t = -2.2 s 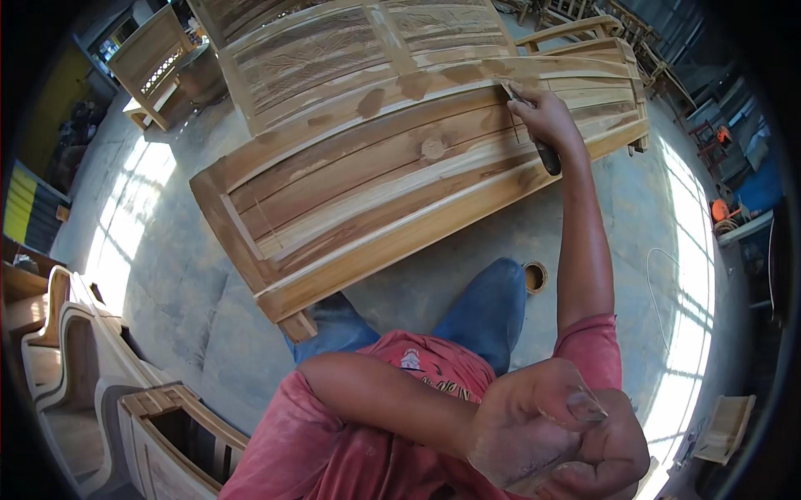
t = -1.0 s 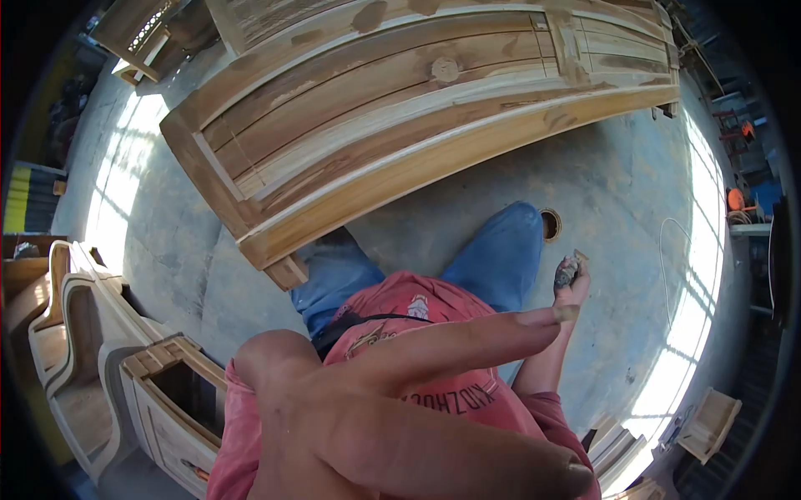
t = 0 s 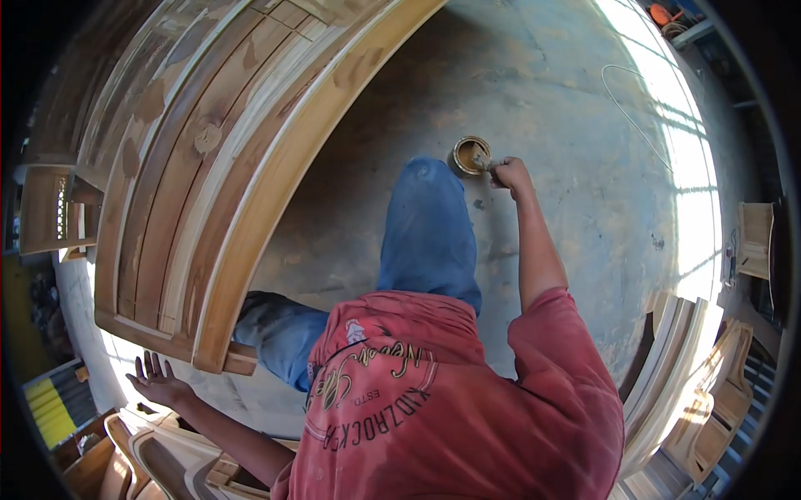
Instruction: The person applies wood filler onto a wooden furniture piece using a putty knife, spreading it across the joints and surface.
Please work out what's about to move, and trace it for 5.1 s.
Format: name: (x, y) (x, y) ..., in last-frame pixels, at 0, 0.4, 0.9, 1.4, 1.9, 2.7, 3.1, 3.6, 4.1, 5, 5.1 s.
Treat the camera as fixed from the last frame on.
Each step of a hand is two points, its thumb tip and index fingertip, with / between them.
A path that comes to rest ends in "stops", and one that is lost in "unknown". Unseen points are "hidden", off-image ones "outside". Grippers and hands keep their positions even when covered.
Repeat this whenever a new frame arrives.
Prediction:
putty knife with dark handle: (489, 166) (478, 161) (488, 172) (502, 203) (525, 183) (272, 156) (258, 156) (169, 135) (224, 202) (223, 239) (208, 200)
left hand: (130, 381)/(136, 356) (130, 371)/(140, 347) (112, 387)/(119, 361) (64, 362)/(67, 332) (45, 263)/(66, 234) (87, 203)/(112, 205) (88, 203)/(111, 206) (94, 252)/(120, 254) (95, 261)/(124, 258) (94, 268)/(124, 266) (94, 269)/(124, 268)
right hand: (498, 166)/(495, 166) (488, 152)/(484, 152) (495, 174)/(488, 175) (496, 189)/(488, 191) (533, 176)/(517, 166) (285, 180)/(274, 146) (270, 175)/(250, 142) (172, 160)/(170, 121) (227, 216)/(219, 190) (218, 242)/(207, 217) (223, 208)/(198, 195)

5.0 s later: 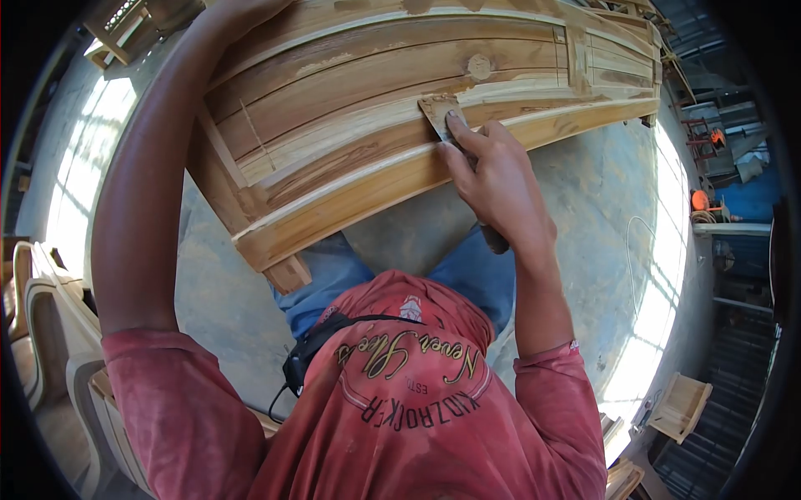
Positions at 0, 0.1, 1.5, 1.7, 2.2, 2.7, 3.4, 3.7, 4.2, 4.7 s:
putty knife with dark handle: (459, 150) (486, 115) (355, 113) (285, 113) (164, 176) (161, 177) (236, 113) (236, 102) (236, 114) (281, 130)
left hand: (343, 9)/(315, 57) (344, 10)/(315, 58) (215, 35)/(210, 90) outside/(266, 15) (184, 61)/(223, 83) (59, 181)/(91, 149) (248, 244)/(253, 227) stops
right hand: (457, 149)/(457, 121) (494, 133)/(480, 102) (377, 119)/(332, 88) (301, 107)/(264, 95) (138, 147)/(146, 157) (146, 154)/(158, 170) (200, 114)/(214, 116) (209, 101)/(222, 102) (215, 91)/(227, 94) (274, 129)/(306, 112)

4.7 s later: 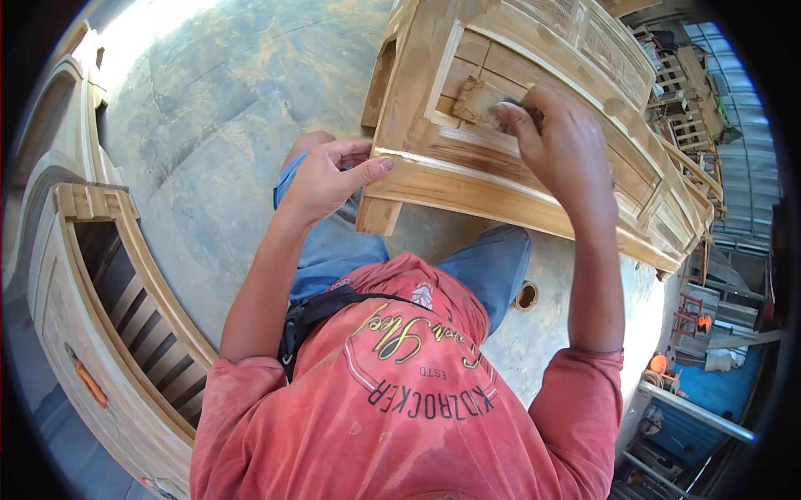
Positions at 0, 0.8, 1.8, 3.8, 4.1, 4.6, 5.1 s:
putty knife with dark handle: (508, 112) (547, 110) (525, 88) (494, 183) (476, 168) (498, 180) (476, 191)
right hand: (509, 108)/(533, 119) (522, 110)/(550, 108) (521, 66)/(522, 83) (484, 195)/(500, 165) (458, 181)/(478, 150) (498, 180)/(498, 163) (493, 171)/(471, 175)

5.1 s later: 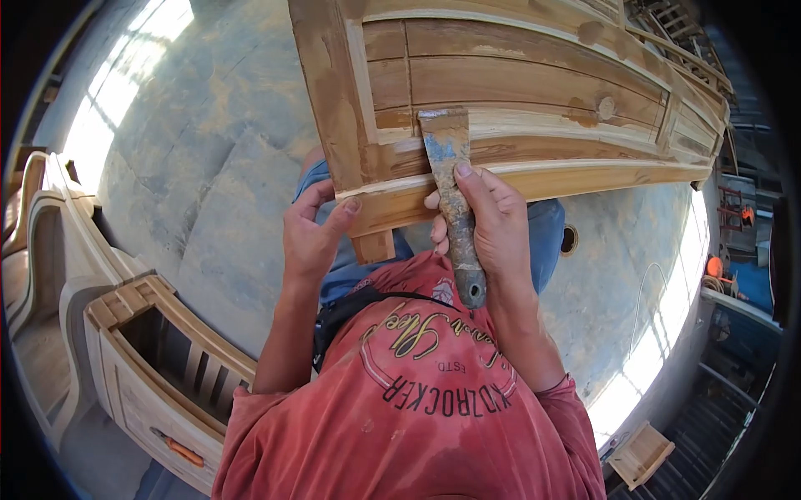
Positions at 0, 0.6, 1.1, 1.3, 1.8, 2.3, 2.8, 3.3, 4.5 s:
putty knife with dark handle: (456, 200) (490, 186) (456, 186) (451, 196) (425, 191) (527, 199) (590, 279) (571, 251) (560, 254)
right hand: (467, 171)/(446, 182) (475, 200)/(484, 159) (446, 191)/(450, 151) (437, 201)/(443, 159) (413, 197)/(416, 155) (526, 200)/(541, 162) (599, 273)/(595, 270) (583, 251)/(580, 249) (565, 242)/(561, 239)

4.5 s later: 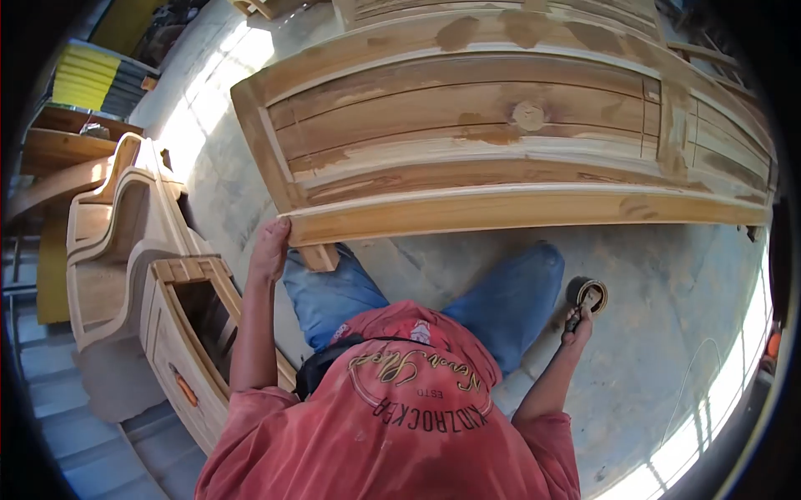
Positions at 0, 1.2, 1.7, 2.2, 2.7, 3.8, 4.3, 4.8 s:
putty knife with dark handle: (579, 312) (346, 213) (345, 207) (376, 209) (412, 200) (473, 199) (508, 187) (456, 167)
right hand: (587, 299)/(584, 296) (344, 233)/(345, 188) (341, 230)/(351, 186) (372, 227)/(381, 182) (407, 224)/(418, 178) (464, 222)/(480, 184) (500, 211)/(519, 169) (428, 175)/(455, 142)

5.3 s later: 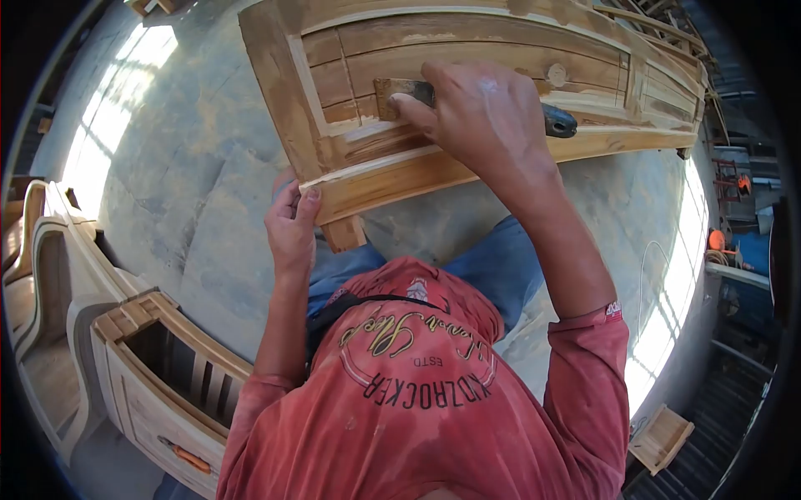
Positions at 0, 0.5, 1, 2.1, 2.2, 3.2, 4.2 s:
putty knife with dark handle: (441, 104) (556, 96) (548, 88) (573, 96) (582, 97) (374, 54) (336, 63)
right hand: (407, 97)/(456, 92) (526, 84)/(566, 90) (509, 82)/(559, 95) (546, 85)/(584, 96) (557, 86)/(594, 98) (350, 37)/(361, 44) (301, 61)/(319, 63)

